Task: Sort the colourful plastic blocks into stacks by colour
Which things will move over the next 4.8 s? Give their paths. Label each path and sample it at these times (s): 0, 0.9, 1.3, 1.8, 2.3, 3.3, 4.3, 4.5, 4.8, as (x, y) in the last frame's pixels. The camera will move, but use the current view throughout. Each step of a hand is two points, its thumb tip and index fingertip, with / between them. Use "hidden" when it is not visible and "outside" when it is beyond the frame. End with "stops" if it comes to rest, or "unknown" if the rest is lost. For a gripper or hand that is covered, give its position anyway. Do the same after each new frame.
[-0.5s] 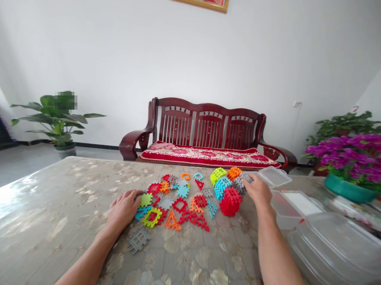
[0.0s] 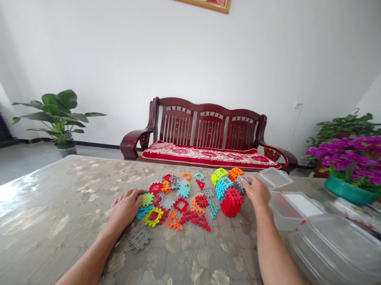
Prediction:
grey lattice block: (208, 192) hidden hidden (196, 193) (187, 208) (187, 204) (249, 177) (248, 177) (243, 180)
right hand: (244, 179)/(248, 176) (199, 195)/(199, 192) (199, 193)/(198, 188) (196, 195)/(194, 186) (188, 200)/(186, 201) (187, 211)/(185, 194) (244, 176)/(253, 171) stops

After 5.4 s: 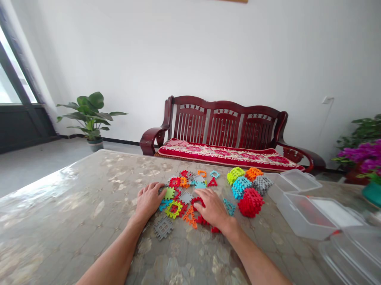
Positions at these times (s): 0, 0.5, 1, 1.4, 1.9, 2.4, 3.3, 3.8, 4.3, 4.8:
grey gear block: (186, 198) (188, 199) (208, 189) (211, 191) (209, 192) (213, 179) (268, 176) (266, 178) (264, 181) (264, 181)
right hand: (197, 202)/(192, 191) (187, 203)/(185, 195) (214, 181)/(210, 184) (208, 193)/(212, 185) (209, 196)/(211, 186) (214, 182)/(214, 173) (264, 176)/(271, 171) (253, 167)/(250, 163) (212, 192)/(216, 183) (214, 186)/(209, 182)

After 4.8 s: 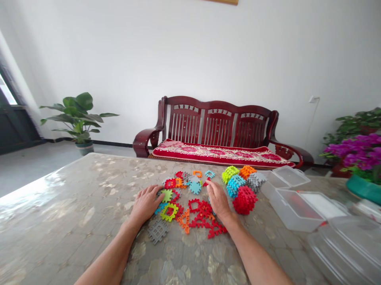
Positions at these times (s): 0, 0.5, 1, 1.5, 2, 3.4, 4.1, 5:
lime square frame block: (170, 211) (172, 213) (183, 221) (182, 223) (182, 223) (182, 223) (186, 223) (192, 203)
lime gear block: (167, 195) (170, 196) (181, 201) (178, 198) stops
light blue gear block: (195, 188) (195, 188) (195, 188) (196, 187) (202, 193) stops
orange triangle block: (184, 221) (184, 221) (193, 237) (194, 240) (194, 240) (194, 240) (194, 240) (196, 218)
orange square block: (179, 182) (179, 182) hidden hidden hidden (187, 190) (177, 184) (177, 184)
bright blue block: (161, 207) (161, 207) (161, 207) (161, 207) (161, 207) (161, 207) (177, 217) (182, 198)
left hand: (163, 194)/(163, 188) (172, 201)/(167, 186) (186, 203)/(183, 189) (194, 181)/(189, 171) (199, 177)/(199, 179) (187, 186)/(186, 179) (181, 262)/(186, 219) (202, 226)/(198, 202)
right hand: (209, 186)/(204, 182) (209, 188)/(204, 185) (210, 185)/(205, 185) (212, 184)/(206, 184) (217, 182)/(210, 185) (217, 182)/(210, 187) stops

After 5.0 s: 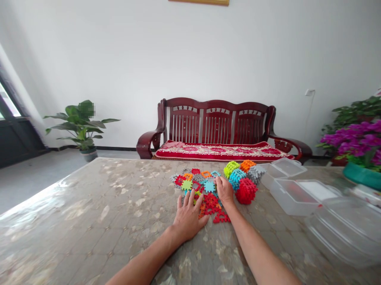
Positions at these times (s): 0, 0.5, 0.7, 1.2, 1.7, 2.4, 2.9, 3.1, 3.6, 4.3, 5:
round red block: (211, 201) (211, 201) (211, 201) (211, 201) (211, 201) (211, 201) (211, 201) (211, 201) (211, 193) (248, 182) (259, 197)
orange triangle block: (202, 210) (198, 209) (196, 208) (187, 206) stops
left hand: (208, 216)/(203, 196) (203, 208)/(207, 199) (199, 203)/(203, 197) (175, 190)/(173, 182) (178, 192)/(179, 185) stops
right hand: (218, 177)/(213, 183) (218, 177)/(214, 183) (218, 177)/(214, 183) (219, 176)/(214, 182) (217, 178)/(212, 182) (209, 188)/(205, 189) (213, 205)/(212, 193) (214, 205)/(212, 194) (215, 197)/(214, 190) (250, 183)/(253, 180) (257, 195)/(261, 195)

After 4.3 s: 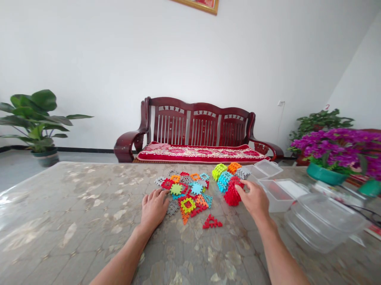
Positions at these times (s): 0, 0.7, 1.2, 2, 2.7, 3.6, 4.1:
round red block: (236, 184) (245, 198) (244, 203) stops
red square frame block: hidden hidden hidden (186, 205) (184, 203) (184, 212) (194, 194)
lime square frame block: (188, 205) (188, 205) (188, 205) (188, 205) (192, 214) (197, 212) (200, 212)
right hand: (238, 185)/(240, 182) (243, 197)/(247, 196) (244, 184)/(241, 180) (197, 212)/(191, 203) (186, 214)/(184, 201) (185, 220)/(182, 208) (199, 200)/(200, 189)

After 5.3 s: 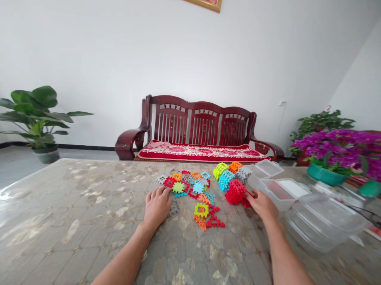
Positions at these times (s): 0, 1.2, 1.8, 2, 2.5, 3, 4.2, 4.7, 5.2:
red window block: (170, 182) (170, 182) (170, 182) (170, 182) (169, 185) (171, 191) (175, 188) (185, 191) (201, 205)
left hand: (168, 197)/(171, 189) (168, 197)/(170, 189) (167, 198)/(170, 191) (165, 197)/(168, 192) (173, 199)/(175, 188) (175, 198)/(173, 193) (174, 193)/(175, 194) (182, 193)/(181, 191) (198, 204)/(196, 201)
right hand: (247, 193)/(251, 192) (263, 190)/(260, 183) (218, 204)/(207, 205) (217, 206)/(207, 206) (214, 207)/(206, 209) (214, 207)/(206, 209) (214, 207)/(206, 209) (213, 203)/(205, 200) (200, 209)/(197, 195)

